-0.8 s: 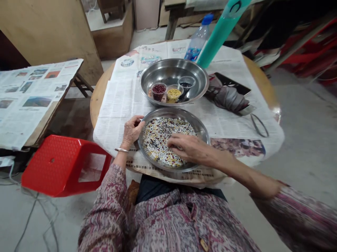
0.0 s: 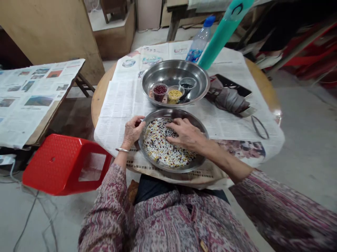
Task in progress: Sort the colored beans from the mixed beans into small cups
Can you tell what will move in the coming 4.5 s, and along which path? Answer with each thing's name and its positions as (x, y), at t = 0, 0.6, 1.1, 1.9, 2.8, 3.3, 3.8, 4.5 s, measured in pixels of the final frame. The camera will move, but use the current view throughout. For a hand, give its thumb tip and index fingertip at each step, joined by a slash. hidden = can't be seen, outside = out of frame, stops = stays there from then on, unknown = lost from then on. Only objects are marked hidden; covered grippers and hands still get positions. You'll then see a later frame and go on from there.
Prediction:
right hand: (170, 134)/(167, 129) (152, 137)/(147, 140) (164, 147)/(158, 147) (173, 144)/(169, 146) (165, 137)/(161, 133) (161, 148)/(160, 151) (183, 149)/(186, 155) (160, 148)/(158, 150)

